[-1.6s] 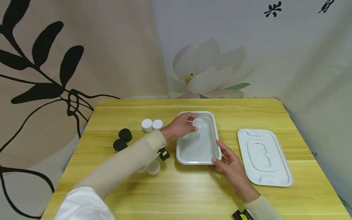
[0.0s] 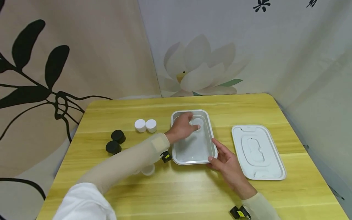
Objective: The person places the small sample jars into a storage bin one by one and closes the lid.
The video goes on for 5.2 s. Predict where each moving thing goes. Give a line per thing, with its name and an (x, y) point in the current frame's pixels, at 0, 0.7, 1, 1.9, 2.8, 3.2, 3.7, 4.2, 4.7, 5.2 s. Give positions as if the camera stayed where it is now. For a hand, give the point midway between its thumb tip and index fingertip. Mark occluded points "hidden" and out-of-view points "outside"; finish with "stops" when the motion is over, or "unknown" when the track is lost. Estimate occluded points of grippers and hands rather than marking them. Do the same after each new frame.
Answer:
translucent sample jar: (134, 169) (134, 169) (134, 169) (133, 166) (163, 131) (181, 126) (193, 128) (197, 132) (201, 135) (201, 135)
left hand: (193, 121) (148, 128) (125, 153) (129, 164) (158, 129) (177, 124) (189, 126) (194, 131) (197, 134) (197, 131)

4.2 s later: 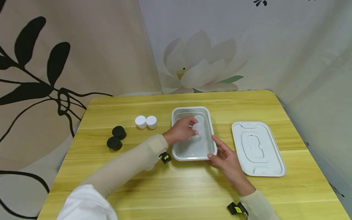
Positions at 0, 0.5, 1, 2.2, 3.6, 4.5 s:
translucent sample jar: (149, 167) (149, 167) (149, 167) (149, 167) (153, 149) (192, 138)
left hand: (194, 128) (197, 131) (197, 128) (142, 157) (149, 147) (189, 135)

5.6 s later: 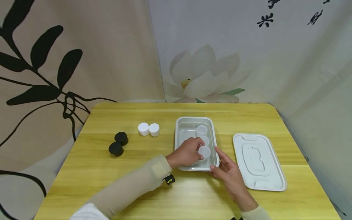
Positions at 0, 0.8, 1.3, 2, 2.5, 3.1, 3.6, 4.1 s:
black sample jar: (116, 149) (116, 149) (116, 149) (116, 149) (116, 149) (116, 149) (119, 147) (143, 137)
left hand: (201, 152) (201, 151) (200, 147) (143, 138) (107, 141) (114, 146) (117, 144) (141, 135)

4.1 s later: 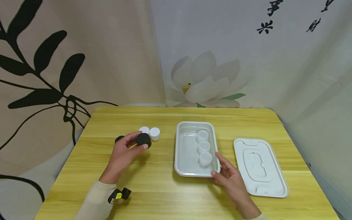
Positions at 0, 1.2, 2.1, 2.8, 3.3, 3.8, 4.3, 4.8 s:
black sample jar: (144, 141) (193, 130) (194, 132) (195, 134) (195, 135) (193, 135) stops
left hand: (142, 139) (192, 130) (189, 133) (189, 133) (187, 132) (189, 130) (189, 125) (154, 123)

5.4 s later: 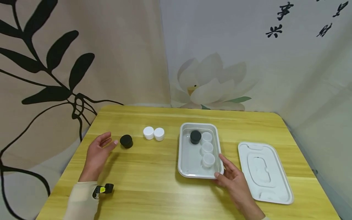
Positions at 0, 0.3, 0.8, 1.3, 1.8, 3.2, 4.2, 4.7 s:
black sample jar: (127, 141) (127, 141) (128, 141) (129, 142) (129, 139) (192, 136) (198, 142) (199, 146)
left hand: (111, 136) (116, 140) (122, 140) (123, 140) (124, 136) (187, 134) (193, 140) (191, 145)

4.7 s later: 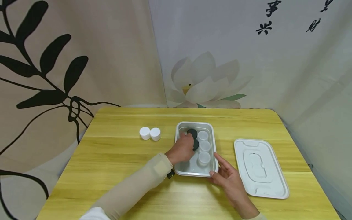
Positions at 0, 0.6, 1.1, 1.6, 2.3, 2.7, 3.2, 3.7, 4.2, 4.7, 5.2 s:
white sample jar: (145, 133) (145, 133) (145, 133) (145, 132) (145, 132) (144, 132) (149, 133) (176, 136) (191, 146) (194, 152) (194, 155)
left hand: (187, 144) (188, 143) (187, 134) (152, 122) (141, 131) (141, 131) (146, 132) (173, 135) (188, 146) (190, 153) (190, 155)

